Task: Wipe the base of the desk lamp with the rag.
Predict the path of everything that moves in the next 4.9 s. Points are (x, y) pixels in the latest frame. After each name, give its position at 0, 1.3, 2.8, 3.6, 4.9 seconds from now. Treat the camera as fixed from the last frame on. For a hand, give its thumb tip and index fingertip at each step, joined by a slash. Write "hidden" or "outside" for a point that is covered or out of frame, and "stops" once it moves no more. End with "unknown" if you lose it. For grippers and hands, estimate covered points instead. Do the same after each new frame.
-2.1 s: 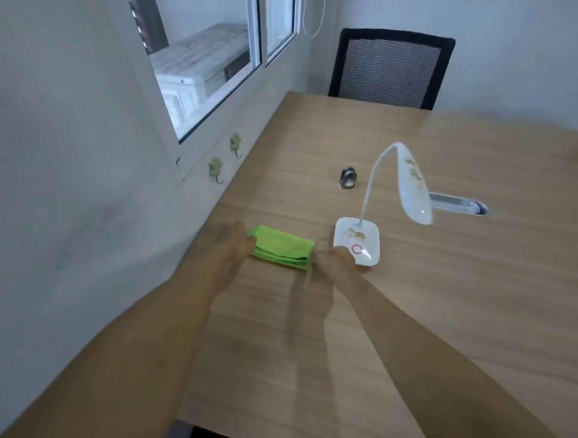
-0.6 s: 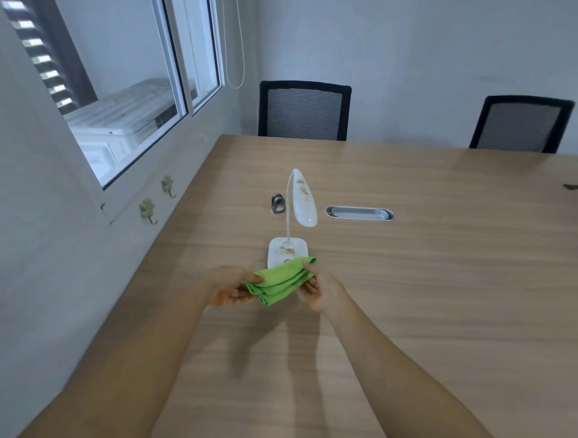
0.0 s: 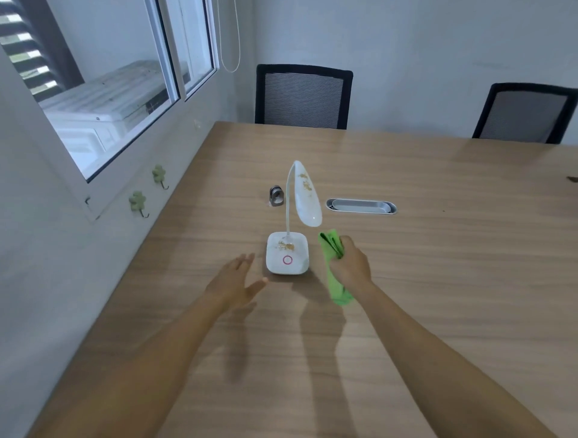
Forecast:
green folded rag: (334, 266) (293, 257) (290, 263) (301, 287) (313, 269)
left hand: (266, 278)/(251, 252) (268, 291)/(266, 267) (264, 294)/(265, 269) (264, 295)/(264, 269) (267, 290)/(265, 262)
right hand: (336, 258)/(333, 246) (308, 266)/(291, 255) (305, 282)/(294, 271) (321, 293)/(303, 287) (331, 280)/(319, 267)

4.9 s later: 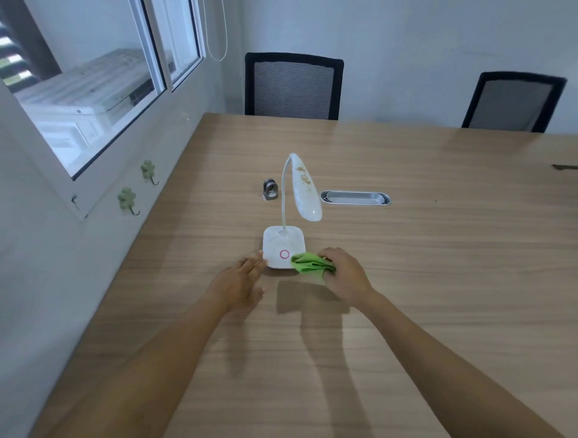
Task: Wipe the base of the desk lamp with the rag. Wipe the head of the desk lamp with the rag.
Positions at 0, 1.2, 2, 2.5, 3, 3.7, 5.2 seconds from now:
green folded rag: (312, 263) (232, 236) (261, 246) (266, 236) (256, 228) (265, 231) (301, 260)
left hand: (266, 285)/(262, 258) (233, 242)/(225, 235) (240, 264)/(254, 255) (255, 259)/(263, 240) (242, 240)/(243, 229) (248, 251)/(252, 241) (272, 278)/(276, 277)
right hand: (330, 274)/(317, 261) (299, 276)/(292, 249) (305, 280)/(289, 252) (304, 277)/(289, 252) (303, 277)/(289, 253) (303, 275)/(289, 254) (321, 240)/(319, 237)

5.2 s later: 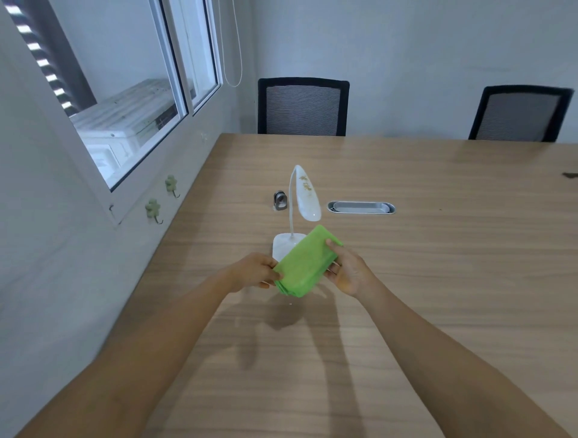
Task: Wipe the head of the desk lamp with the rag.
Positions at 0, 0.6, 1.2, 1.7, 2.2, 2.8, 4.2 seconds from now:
green folded rag: (306, 261) (353, 223) (315, 174) (315, 229) (307, 178) (317, 220) (336, 231)
left hand: (280, 278)/(284, 277) (276, 178)/(270, 187) (297, 170)/(302, 173) (305, 162)/(304, 170) (298, 170)/(305, 170) (304, 164)/(305, 168) (304, 164)/(302, 169)
right hand: (324, 243)/(323, 241) (351, 211)/(351, 200) (333, 179)/(305, 168) (344, 226)/(316, 221) (330, 174)/(302, 164) (347, 211)/(321, 206) (366, 240)/(345, 218)

